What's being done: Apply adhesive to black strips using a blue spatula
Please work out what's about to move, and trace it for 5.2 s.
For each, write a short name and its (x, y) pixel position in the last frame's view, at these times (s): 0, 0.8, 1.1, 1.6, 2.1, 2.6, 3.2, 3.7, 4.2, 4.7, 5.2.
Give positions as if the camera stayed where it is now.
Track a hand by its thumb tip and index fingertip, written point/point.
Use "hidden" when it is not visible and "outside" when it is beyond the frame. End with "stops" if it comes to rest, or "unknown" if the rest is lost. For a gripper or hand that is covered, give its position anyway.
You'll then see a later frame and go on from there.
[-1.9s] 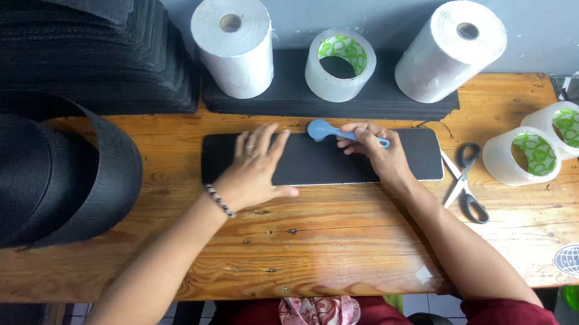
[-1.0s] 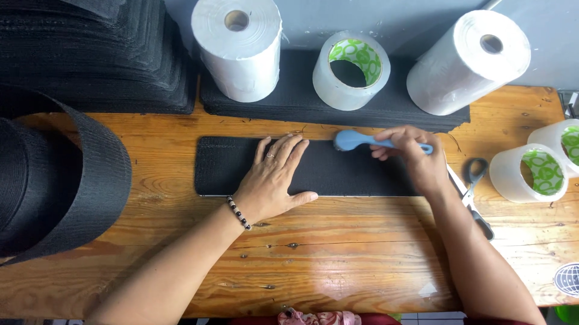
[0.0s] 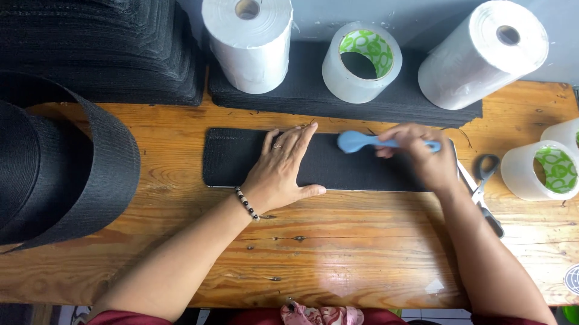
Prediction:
blue plastic brush-like spatula: (378, 142) (370, 167) (349, 180) (358, 181) (362, 151) (366, 140) (389, 138) (388, 139) (388, 143) (387, 146) (382, 156)
left hand: (324, 191)/(315, 122) (312, 190)/(316, 126) (315, 192)/(315, 126) (315, 191)/(314, 131) (314, 191)/(314, 132) (313, 190)/(311, 132) (310, 191)/(310, 132) (305, 193)/(310, 131) (309, 190)/(312, 138) (305, 191)/(313, 145) (305, 191)/(313, 145)
right hand: (396, 137)/(380, 138) (387, 157)/(370, 161) (362, 175)/(345, 180) (370, 177)/(355, 183) (376, 147)/(363, 151) (384, 134)/(370, 139) (410, 132)/(395, 134) (411, 132)/(394, 135) (409, 136)/(393, 140) (409, 137)/(392, 140) (400, 148)/(383, 152)

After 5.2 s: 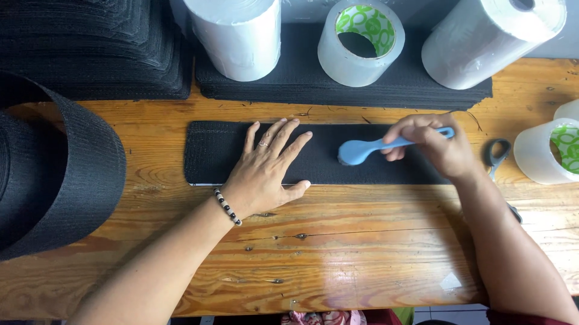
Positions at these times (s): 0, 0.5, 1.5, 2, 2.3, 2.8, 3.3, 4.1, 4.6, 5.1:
blue plastic brush-like spatula: (385, 144) (385, 152) (383, 156) (371, 130) (386, 125) (390, 128) (396, 128) (382, 166) (408, 170) (410, 161)
black strip with white backing: (325, 153) (325, 154) (320, 154) (312, 153) (308, 156) stops
left hand: (305, 185)/(311, 135) (308, 184)/(310, 134) (302, 186)/(311, 142) (307, 186)/(305, 147) (302, 187)/(313, 142) (307, 190)/(309, 147) (314, 189)/(316, 143) stops
right hand: (405, 133)/(387, 139) (403, 137)/(384, 148) (395, 143)/(381, 155) (389, 126)/(376, 134) (407, 119)/(390, 123) (413, 121)/(396, 125) (418, 120)/(402, 128) (393, 154)/(382, 169) (419, 158)/(409, 173) (422, 146)/(412, 161)

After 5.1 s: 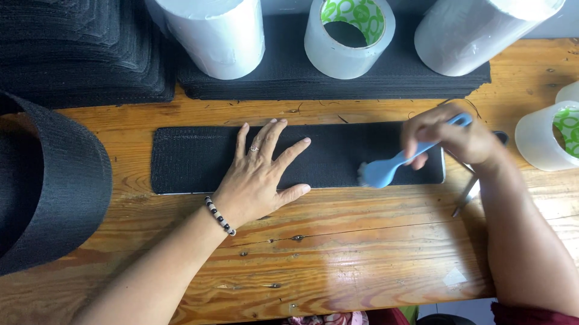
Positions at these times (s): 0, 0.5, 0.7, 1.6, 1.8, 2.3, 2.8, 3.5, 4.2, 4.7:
blue plastic brush-like spatula: (407, 155) (408, 154) (397, 151) (411, 120) (363, 134) (376, 129) (387, 128) (394, 127) (419, 142) (412, 168)
right hand: (419, 139)/(409, 155) (418, 139)/(406, 155) (405, 135)/(392, 152) (430, 103)/(410, 117) (377, 128)/(359, 138) (390, 119)/(372, 130) (400, 115)/(383, 131) (414, 112)/(400, 127) (435, 123)/(417, 139) (421, 150)/(407, 170)

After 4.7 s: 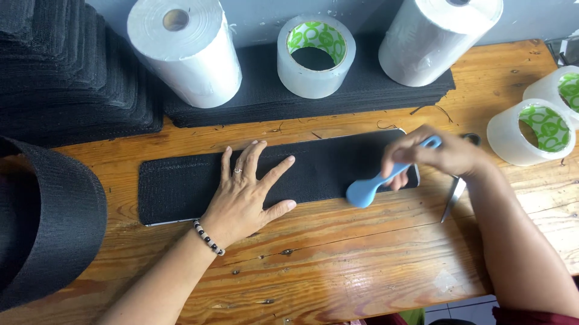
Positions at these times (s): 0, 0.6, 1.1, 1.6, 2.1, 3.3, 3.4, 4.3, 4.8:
blue plastic brush-like spatula: (389, 175) (394, 172) (399, 153) (400, 133) (415, 127) (434, 147) (430, 158) (391, 148) (381, 141)
right hand: (395, 157)/(386, 177) (402, 154)/(396, 174) (411, 138)/(398, 153) (415, 117)/(401, 131) (431, 110)/(418, 124) (442, 127)/(431, 148) (437, 138)/(431, 162) (405, 132)/(389, 148) (395, 129)/(379, 142)

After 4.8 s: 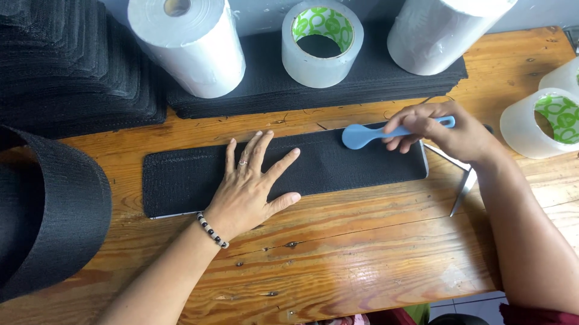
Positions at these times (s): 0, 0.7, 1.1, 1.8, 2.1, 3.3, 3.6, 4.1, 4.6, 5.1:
blue plastic brush-like spatula: (389, 133) (390, 123) (376, 151) (384, 121) (389, 123) (433, 107) (450, 153) (365, 107) (317, 112) (301, 133)
black strip with white backing: (287, 166) (286, 168) (286, 169) (286, 165) (285, 165) (289, 199) (280, 223) (262, 274) (242, 264) (237, 267)
left hand: (298, 197)/(297, 150) (299, 197)/(298, 151) (297, 195)/(297, 154) (298, 189)/(286, 136) (297, 190)/(274, 133) (300, 185)/(288, 167) (287, 207)/(280, 187) (282, 266)/(283, 236) (250, 255)/(250, 232) (247, 252)/(247, 235)
right hand: (405, 120)/(387, 134) (410, 109)/(393, 125) (389, 134)/(375, 146) (396, 115)/(380, 124) (407, 108)/(390, 118) (438, 105)/(426, 104) (455, 139)/(440, 158) (384, 113)/(365, 99) (334, 117)/(315, 101) (318, 131)/(299, 129)

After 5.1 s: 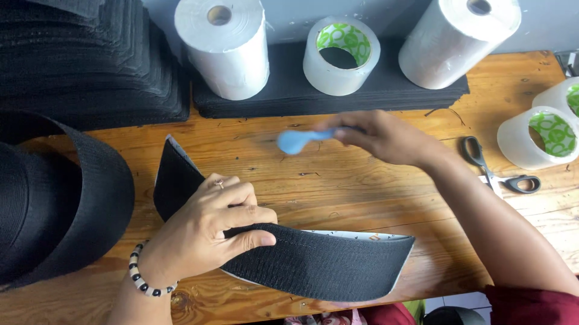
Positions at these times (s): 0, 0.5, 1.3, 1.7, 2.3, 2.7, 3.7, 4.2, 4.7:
blue plastic brush-like spatula: (318, 135) (248, 126) (352, 119) (380, 121) (340, 134) (319, 120) (318, 128) (327, 118) (321, 130)
black strip with white backing: (264, 254) (272, 250) (275, 256) (271, 264) (276, 266) (268, 260) (272, 254) stops
left hand: (274, 240)/(273, 225) (284, 236)/(284, 223) (284, 241)/(282, 230) (275, 250)/(275, 242) (277, 249)/(276, 240) (268, 245)/(269, 234) stops
right hand: (336, 135)/(316, 132) (256, 131)/(238, 119) (369, 124)/(355, 114) (399, 130)/(386, 120) (360, 132)/(344, 127) (332, 117)/(319, 115) (330, 130)/(315, 123) (339, 118)/(333, 113) (336, 129)/(325, 127)

